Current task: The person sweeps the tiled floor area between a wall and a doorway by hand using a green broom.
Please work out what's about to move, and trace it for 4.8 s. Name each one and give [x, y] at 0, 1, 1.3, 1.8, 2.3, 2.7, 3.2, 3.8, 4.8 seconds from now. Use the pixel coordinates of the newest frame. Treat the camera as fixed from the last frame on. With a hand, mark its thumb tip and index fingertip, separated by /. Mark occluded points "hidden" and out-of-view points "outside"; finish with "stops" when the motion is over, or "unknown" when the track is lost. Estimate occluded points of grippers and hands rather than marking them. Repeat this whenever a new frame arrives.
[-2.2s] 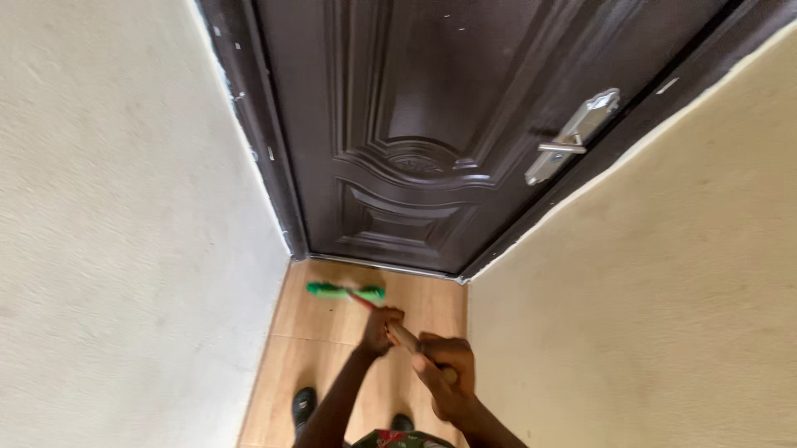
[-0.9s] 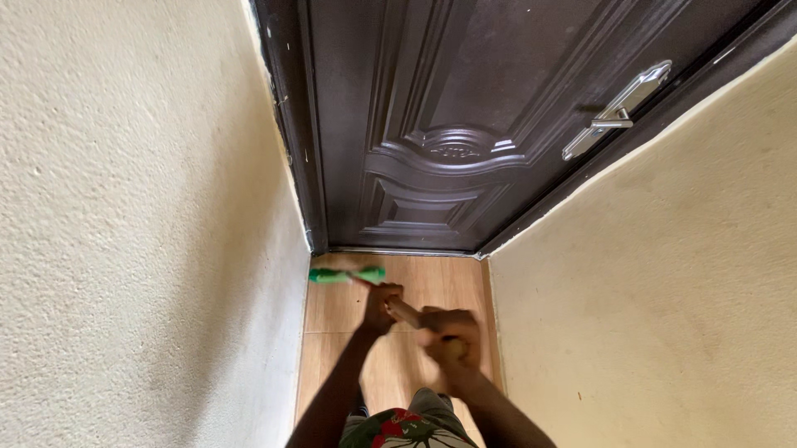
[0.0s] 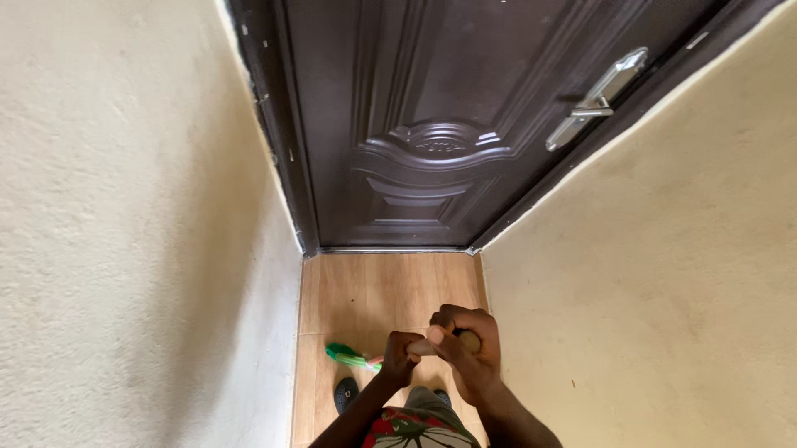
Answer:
green broom with wooden handle: [376, 360] [443, 345] [477, 349] [519, 299] [562, 361] [581, 309] [568, 313] [589, 334] [572, 372]
left hand: [414, 358]/[418, 356] [484, 378]/[468, 366] [517, 379]/[497, 373] [512, 345]/[516, 317] [586, 390]/[565, 380] [578, 360]/[572, 341] [570, 354]/[565, 333] [591, 377]/[564, 370] [601, 410]/[571, 396]
right hand: [433, 330]/[449, 353] [544, 368]/[544, 368] [610, 387]/[608, 412] [560, 362]/[566, 381] [706, 384]/[715, 417] [705, 406]/[705, 415] [663, 372]/[658, 371] [744, 418]/[756, 443] [732, 395]/[737, 430]

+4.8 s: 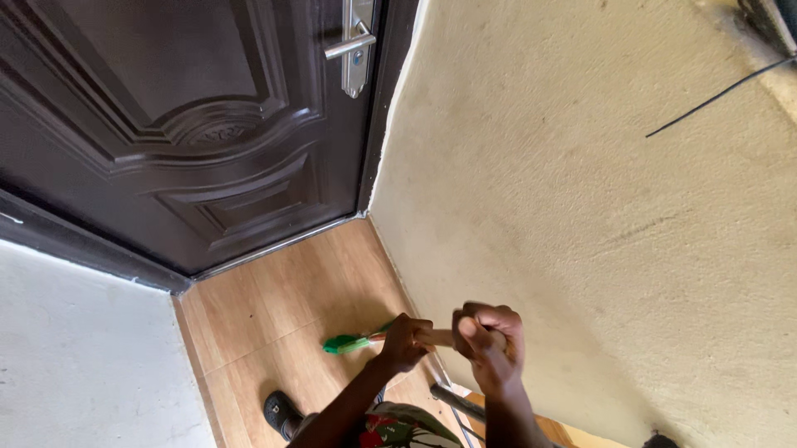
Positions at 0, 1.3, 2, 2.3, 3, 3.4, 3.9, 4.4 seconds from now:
green broom with wooden handle: [377, 337] [331, 360] [230, 329] [239, 393] [126, 343] [167, 376] [167, 417] [117, 361]
left hand: [439, 347]/[420, 340] [394, 351]/[384, 329] [308, 334]/[291, 324] [326, 359]/[317, 341] [213, 337]/[202, 317] [269, 332]/[251, 318] [253, 364]/[272, 353] [193, 343]/[197, 339]
right hand: [465, 325]/[481, 354] [373, 353]/[400, 365] [267, 375]/[282, 374] [249, 368]/[276, 376] [116, 393]/[166, 396] [120, 371]/[177, 381] [86, 442]/[146, 422] [91, 413]/[149, 411]

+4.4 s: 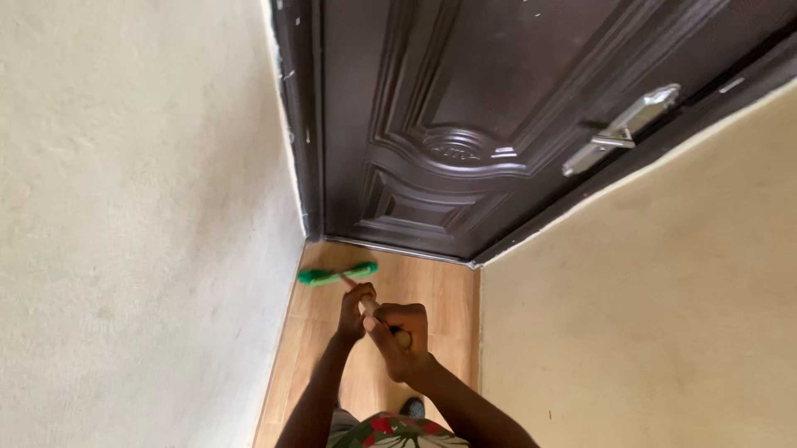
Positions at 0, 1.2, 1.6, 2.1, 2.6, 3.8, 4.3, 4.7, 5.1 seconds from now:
green broom with wooden handle: [351, 284] [327, 268] [328, 320] [339, 303] [362, 341] outside outside outside outside
left hand: [379, 303]/[368, 300] [361, 306]/[351, 296] [380, 344]/[371, 344] [383, 343]/[369, 334] [382, 352]/[379, 347] outside/[373, 434] outside outside/[356, 447] outside
right hand: [370, 317]/[392, 341] [356, 295]/[366, 329] [389, 318]/[390, 331] [366, 378]/[388, 405] [374, 386]/[389, 422] outside outside outside outside

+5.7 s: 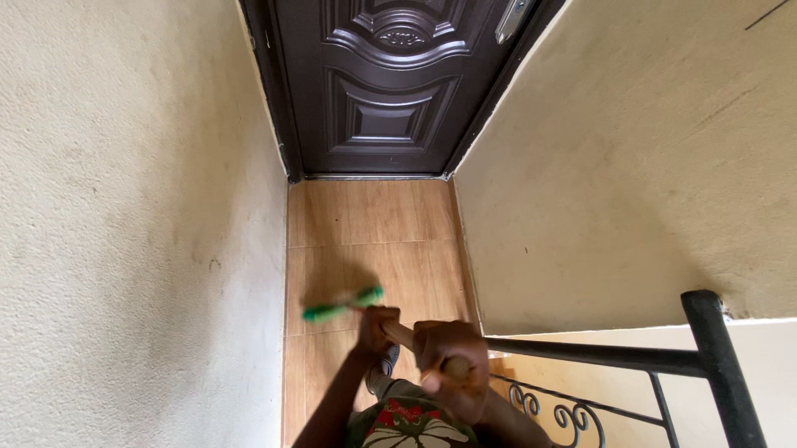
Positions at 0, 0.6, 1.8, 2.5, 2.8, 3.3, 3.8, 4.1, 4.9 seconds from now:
green broom with wooden handle: [360, 310] [351, 310] [430, 294] [528, 365] [536, 278] [554, 347] [571, 329] [553, 289] [596, 332]
left hand: [405, 332]/[385, 328] [377, 320]/[372, 318] [434, 333]/[430, 299] [528, 373]/[510, 374] [527, 310]/[514, 289] [563, 369]/[560, 346] [570, 361]/[555, 340] [564, 334]/[557, 310] [615, 368]/[596, 352]
right hand: [424, 376]/[436, 376] [381, 338]/[390, 364] [440, 354]/[457, 352] [661, 418]/[679, 411] [572, 341]/[583, 362] [694, 380]/[692, 374] [715, 435]/[718, 445] [590, 340]/[588, 344] [715, 386]/[710, 398]

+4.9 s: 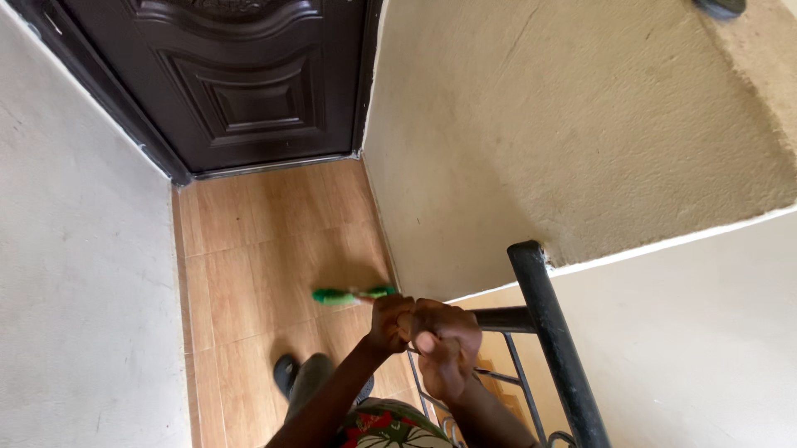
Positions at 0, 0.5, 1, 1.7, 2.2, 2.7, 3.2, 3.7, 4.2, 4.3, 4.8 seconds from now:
green broom with wooden handle: [369, 300] [330, 220] [315, 208] [306, 125] [300, 134] [308, 116] [308, 127] [296, 146] [252, 120] [251, 119] [242, 170]
left hand: [416, 331]/[416, 315] [368, 258]/[359, 248] [367, 221]/[368, 227] [343, 179]/[340, 165] [358, 176]/[355, 183] [341, 168]/[337, 160] [360, 170]/[348, 160] [357, 180]/[345, 186] [300, 160]/[290, 162] [301, 158]/[292, 162] [308, 188]/[305, 198]
right hand: [427, 338]/[433, 350] [345, 256]/[355, 264] [372, 166]/[364, 185] [319, 159]/[322, 164] [334, 111]/[353, 139] [307, 152]/[331, 163] [331, 131]/[334, 138] [316, 124]/[344, 144] [264, 142]/[274, 146] [264, 138]/[275, 140] [269, 132]/[283, 145]

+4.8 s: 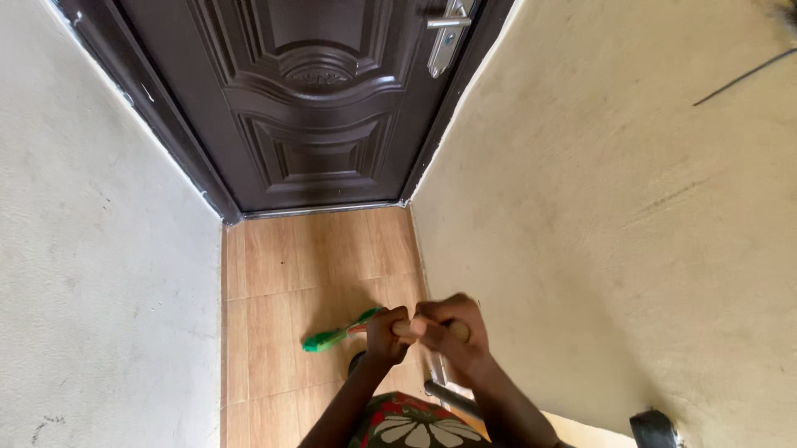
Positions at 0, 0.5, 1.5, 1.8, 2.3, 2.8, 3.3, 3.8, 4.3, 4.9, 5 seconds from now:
green broom with wooden handle: [359, 329] [327, 363] [237, 367] [209, 274] [198, 290] [191, 312] [195, 254] [205, 307] [200, 253] [200, 289] [191, 320]
left hand: [418, 338]/[402, 332] [371, 396]/[364, 365] [314, 379]/[322, 362] [282, 305]/[269, 299] [291, 306]/[280, 301] [285, 309]/[279, 309] [258, 290]/[249, 272] [306, 314]/[287, 313] [265, 284]/[253, 273] [273, 300]/[267, 290] [283, 307]/[273, 305]
right hand: [422, 328]/[437, 346] [375, 428]/[384, 425] [243, 423]/[279, 425] [211, 342]/[217, 340] [235, 290]/[241, 299] [195, 296]/[232, 320] [178, 312]/[195, 319] [227, 300]/[247, 319] [219, 310]/[240, 338] [196, 290]/[216, 320] [202, 292]/[230, 325]

